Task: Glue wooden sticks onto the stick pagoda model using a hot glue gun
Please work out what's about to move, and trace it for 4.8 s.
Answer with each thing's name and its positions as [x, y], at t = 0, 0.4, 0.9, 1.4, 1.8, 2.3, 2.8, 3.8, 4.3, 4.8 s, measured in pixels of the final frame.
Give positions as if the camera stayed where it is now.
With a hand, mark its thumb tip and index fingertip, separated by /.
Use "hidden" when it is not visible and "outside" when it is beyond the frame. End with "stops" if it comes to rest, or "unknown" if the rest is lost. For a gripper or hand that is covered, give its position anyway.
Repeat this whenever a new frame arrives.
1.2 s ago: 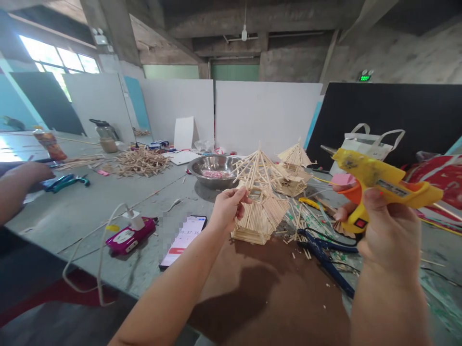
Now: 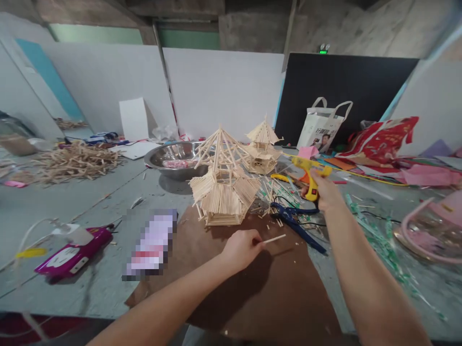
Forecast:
yellow hot glue gun: [311, 173] [308, 195] [325, 197] [328, 202] [324, 203] [328, 211] stops
thin wooden stick: hidden hidden hidden hidden hidden hidden hidden [281, 202] [263, 217] [260, 215]
left hand: [263, 245]/[262, 248] [260, 237]/[258, 240] [259, 236]/[257, 240] [258, 239]/[258, 241] [259, 240]/[259, 240] [258, 239]/[258, 241] [259, 241]/[258, 242] [261, 234]/[262, 235] [262, 228]/[259, 238] [252, 226]/[250, 237]
right hand: [310, 168]/[309, 173] [305, 191]/[303, 193] [318, 193]/[316, 196] [323, 198]/[328, 208] [323, 197]/[329, 203] [281, 215]/[281, 213] [290, 209]/[295, 217] [279, 200]/[277, 204] [263, 215]/[264, 216] [274, 203]/[274, 205]

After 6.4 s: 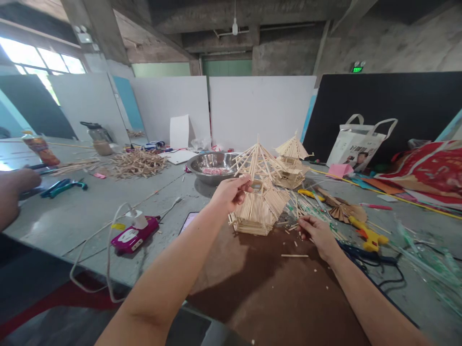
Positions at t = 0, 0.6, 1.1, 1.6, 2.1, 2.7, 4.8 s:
yellow hot glue gun: [369, 236] [369, 236] [369, 236] [369, 236] [369, 236] [369, 236] [386, 195]
right hand: [297, 219]/[299, 223] [296, 220]/[298, 223] [296, 220]/[298, 223] [296, 220]/[298, 223] [295, 221]/[297, 224] [295, 221]/[297, 224] [379, 197]/[379, 203]

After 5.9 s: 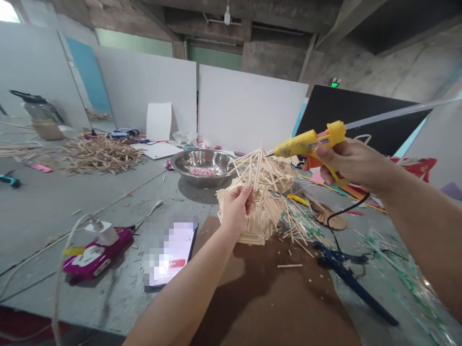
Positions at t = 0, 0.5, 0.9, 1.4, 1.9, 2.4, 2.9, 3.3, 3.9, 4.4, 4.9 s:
yellow hot glue gun: [316, 147] [288, 153] [287, 150] [287, 149] [287, 148] [288, 148] [287, 150] [287, 157] [281, 167] [284, 164] [298, 159]
right hand: [313, 149]/[310, 170] [287, 157]/[298, 173] [284, 153]/[296, 170] [283, 154]/[296, 169] [282, 153]/[297, 168] [284, 156]/[301, 169] [283, 157]/[298, 170] [285, 166]/[297, 177] [280, 176]/[297, 186] [282, 173]/[299, 183] [296, 167]/[309, 180]

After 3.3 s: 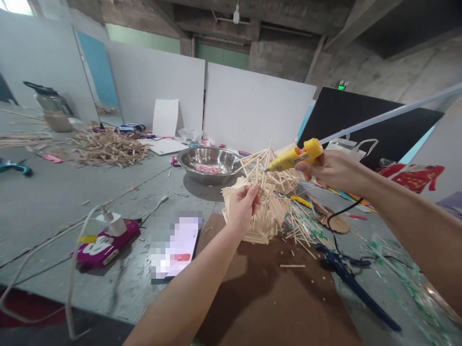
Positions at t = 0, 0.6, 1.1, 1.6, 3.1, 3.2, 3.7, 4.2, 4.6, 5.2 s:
yellow hot glue gun: [297, 157] [292, 165] [294, 163] [308, 159] [306, 158] [306, 158] [307, 156] [306, 157] [306, 156] [344, 176]
right hand: [295, 166]/[306, 177] [290, 175]/[306, 185] [292, 172]/[308, 183] [306, 166]/[318, 180] [304, 164]/[311, 180] [304, 164]/[311, 180] [303, 163]/[309, 179] [304, 165]/[309, 180] [304, 164]/[309, 178] [346, 178]/[338, 186]

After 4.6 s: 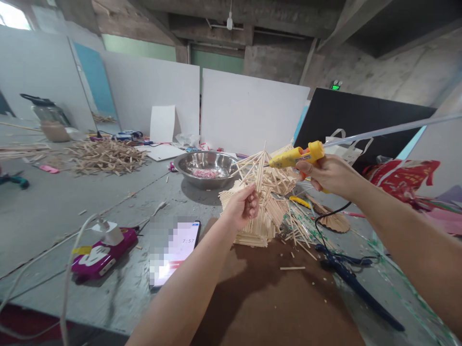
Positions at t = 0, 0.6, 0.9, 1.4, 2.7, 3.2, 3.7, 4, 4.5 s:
yellow hot glue gun: [300, 158] [338, 176] [345, 188] [346, 192] [353, 198] [353, 202] [352, 202] [352, 203] [360, 201]
left hand: [255, 184]/[254, 197] [254, 185]/[258, 197] [256, 186]/[261, 194] [259, 185]/[264, 195] [259, 192]/[264, 200] [255, 187]/[257, 196] [258, 186]/[258, 197] [258, 185]/[259, 197] [247, 191]/[256, 201]
right hand: [297, 166]/[303, 180] [339, 178]/[333, 187] [347, 190]/[341, 201] [346, 195]/[343, 206] [357, 200]/[343, 204] [357, 205]/[341, 209] [354, 206]/[342, 215] [355, 206]/[344, 216] [366, 204]/[351, 209]

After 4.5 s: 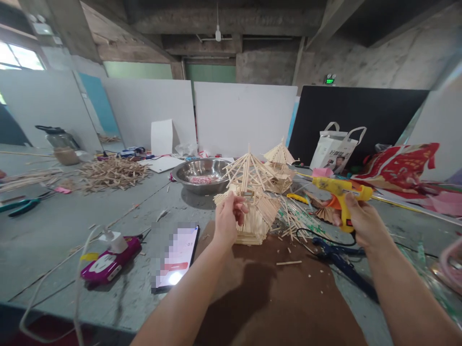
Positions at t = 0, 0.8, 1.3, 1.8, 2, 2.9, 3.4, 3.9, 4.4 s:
yellow hot glue gun: [342, 192] [411, 175] [357, 183] [360, 180] [361, 179] [347, 183] [326, 188] [315, 195] [311, 200]
thin wooden stick: hidden hidden hidden hidden [288, 209] [294, 208] [303, 206] [296, 205] [293, 212]
left hand: [233, 193]/[244, 202] [292, 243]/[294, 249] [302, 229]/[304, 232] [308, 232]/[306, 232] [309, 233]/[308, 232] [295, 209]/[294, 212] [288, 202]/[286, 205] [293, 205]/[290, 210] [292, 221]/[299, 214]
right hand: [346, 195]/[336, 201] [429, 179]/[395, 180] [356, 184]/[344, 192] [360, 182]/[346, 189] [361, 182]/[348, 187] [365, 181]/[338, 184] [344, 186]/[317, 192] [329, 191]/[306, 200] [325, 192]/[304, 204]

